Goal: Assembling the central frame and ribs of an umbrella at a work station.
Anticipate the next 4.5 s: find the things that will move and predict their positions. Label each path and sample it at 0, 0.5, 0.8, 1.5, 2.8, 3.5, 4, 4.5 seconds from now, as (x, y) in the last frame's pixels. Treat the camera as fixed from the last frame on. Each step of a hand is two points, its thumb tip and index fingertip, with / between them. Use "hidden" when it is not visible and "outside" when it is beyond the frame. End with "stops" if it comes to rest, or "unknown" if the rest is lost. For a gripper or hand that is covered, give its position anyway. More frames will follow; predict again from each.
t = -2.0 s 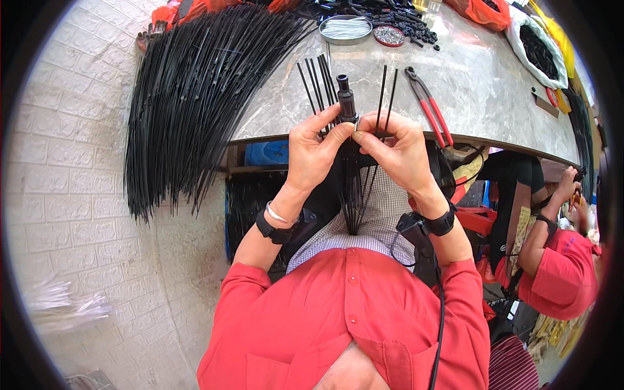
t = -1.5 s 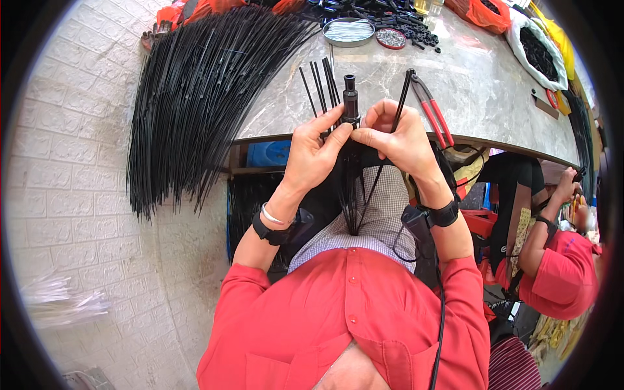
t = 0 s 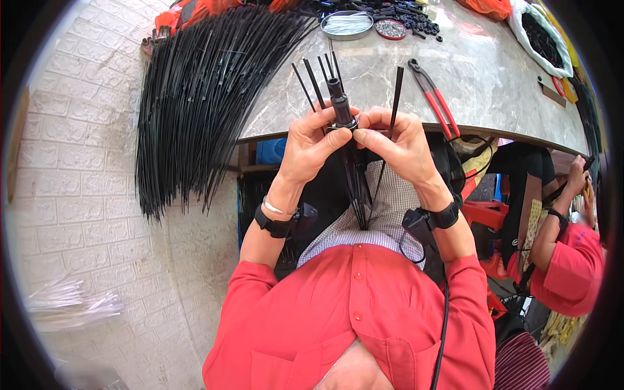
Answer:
black umbrella rib and runner assembly: (347, 138) (352, 141) (359, 142) (368, 143) (369, 135) (364, 134) (360, 130) (352, 132)
left hand: (351, 135)/(353, 111) (358, 144)/(360, 118) (364, 147)/(365, 119) (366, 158)/(379, 128) (359, 121)/(356, 92) (358, 127)/(358, 95) (356, 122)/(356, 97) (349, 119)/(349, 94)
right hand: (361, 135)/(356, 127) (362, 135)/(366, 122) (373, 153)/(349, 102) (380, 175)/(353, 164) (369, 135)/(368, 120) (365, 139)/(360, 126) (360, 135)/(356, 122) (360, 131)/(367, 120)

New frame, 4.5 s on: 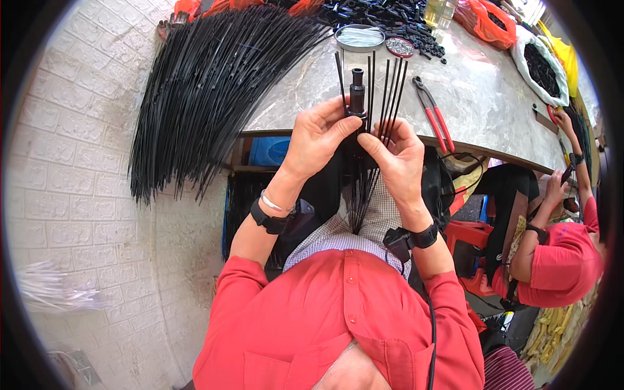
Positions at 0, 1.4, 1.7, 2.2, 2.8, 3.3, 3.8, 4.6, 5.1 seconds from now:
black umbrella rib and runner assembly: (359, 134) (357, 137) (358, 137) (359, 139) (357, 139) (358, 140) (350, 140) (313, 149) (316, 147)
left hand: (358, 121)/(360, 99) (356, 126)/(358, 103) (353, 124)/(357, 105) (357, 124)/(360, 105) (356, 126)/(361, 108) (356, 130)/(362, 109) (349, 122)/(352, 109) (303, 140)/(317, 120) (310, 140)/(324, 125)
right hand: (367, 133)/(373, 125) (365, 136)/(367, 129) (364, 133)/(366, 127) (364, 131)/(368, 120) (365, 135)/(367, 124) (362, 134)/(368, 125) (352, 138)/(364, 122) (328, 149)/(328, 137) (330, 148)/(332, 135)

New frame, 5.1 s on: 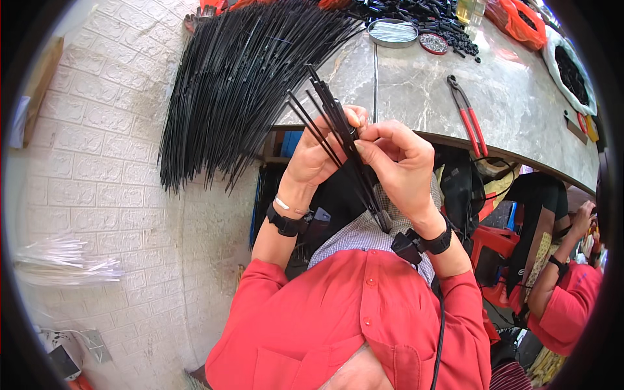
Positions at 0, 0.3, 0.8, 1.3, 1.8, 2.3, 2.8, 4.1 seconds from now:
black umbrella rib and runner assembly: (348, 146) (351, 144) (347, 143) (345, 144) (345, 142) (360, 131) (357, 127) (284, 189)
left hand: (342, 139)/(356, 124) (340, 136)/(356, 122) (337, 131)/(350, 113) (330, 137)/(346, 119) (328, 127)/(349, 122) (342, 111)/(364, 93) (372, 118)/(367, 97) (215, 144)/(223, 150)
right hand: (362, 148)/(364, 135) (367, 146)/(365, 133) (365, 141)/(363, 130) (362, 141)/(358, 130) (357, 137)/(363, 126) (377, 150)/(362, 186) (378, 156)/(366, 185) (416, 215)/(414, 210)

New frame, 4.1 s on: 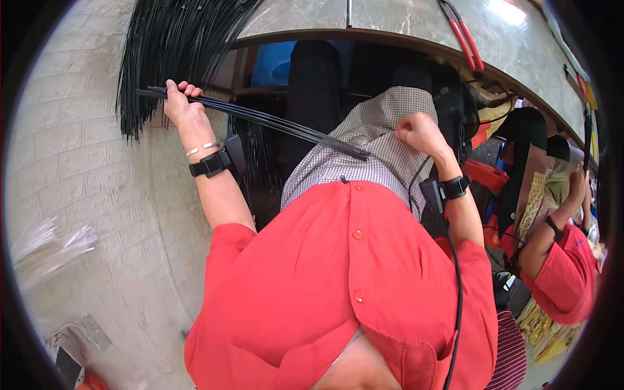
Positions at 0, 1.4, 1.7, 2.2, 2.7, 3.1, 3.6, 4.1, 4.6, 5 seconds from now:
black umbrella rib and runner assembly: (249, 115) (319, 6) (304, 5) (297, 3) (320, 1) outside (312, 19) (313, 8) outside outside
red-handled pincers: (462, 34) (462, 34) (462, 34) (462, 34) (462, 34) (462, 34) (462, 34) (462, 34) (451, 25) (405, 49)
left hand: (169, 81)/(177, 84) (276, 1)/outside (245, 4)/outside outside outside outside (305, 28)/(334, 1) (331, 13)/(343, 6) outside/(344, 11) outside/(357, 10)
right hand: (400, 135)/(398, 129) (354, 5)/outside (329, 2)/outside outside (343, 4)/outside (344, 7)/outside (343, 27)/(347, 14) (397, 18)/(406, 9) (442, 35)/(437, 27) (420, 64)/(407, 37)

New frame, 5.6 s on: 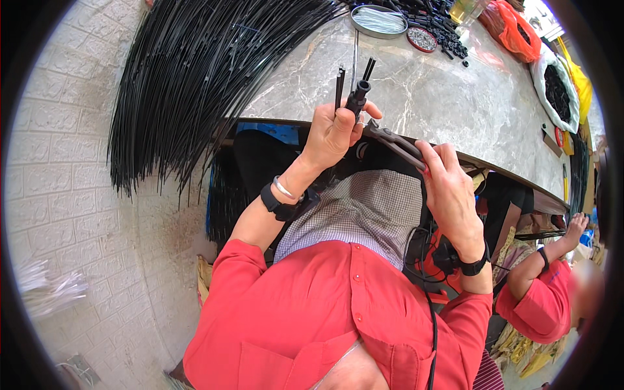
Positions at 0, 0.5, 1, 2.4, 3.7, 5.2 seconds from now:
black umbrella rib and runner assembly: (351, 110) (357, 110) (355, 112) (362, 118) (365, 126) (354, 112)
red-handled pincers: (409, 153) (407, 155) (409, 155) (407, 169) (401, 183) (401, 170)
left hand: (346, 113)/(374, 119) (354, 112)/(379, 123) (353, 115)/(376, 127) (362, 126)/(380, 132) (361, 142)/(383, 134) (337, 115)/(375, 121)
right hand: (427, 168)/(423, 144) (419, 175)/(417, 148) (428, 170)/(424, 147) (410, 190)/(415, 168) (395, 227)/(407, 200) (407, 206)/(407, 187)

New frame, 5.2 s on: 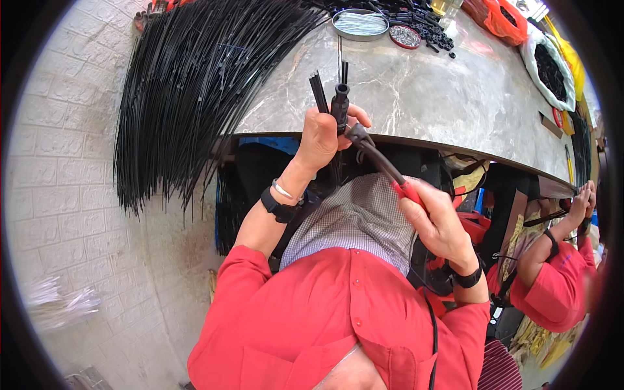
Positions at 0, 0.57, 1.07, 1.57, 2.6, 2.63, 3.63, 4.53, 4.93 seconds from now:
black umbrella rib and runner assembly: (338, 119) (347, 119) (342, 119) (340, 125) (335, 116) (335, 117) (340, 118) (311, 92) (318, 104)
red-handled pincers: (390, 171) (398, 169) (395, 178) (395, 182) (390, 182) (389, 182) (396, 181) (424, 126) (426, 114)
left hand: (319, 123)/(363, 126) (332, 127)/(366, 132) (326, 128)/(364, 129) (299, 125)/(369, 134) (311, 118)/(368, 127) (312, 120)/(367, 127) (317, 128)/(369, 128) (293, 90)/(332, 93) (302, 108)/(333, 115)
right hand: (401, 207)/(400, 188) (417, 206)/(415, 180) (408, 220)/(412, 181) (407, 243)/(398, 197) (411, 221)/(383, 190) (411, 220)/(384, 188) (421, 205)/(394, 199) (428, 148)/(431, 123) (432, 80)/(432, 73)

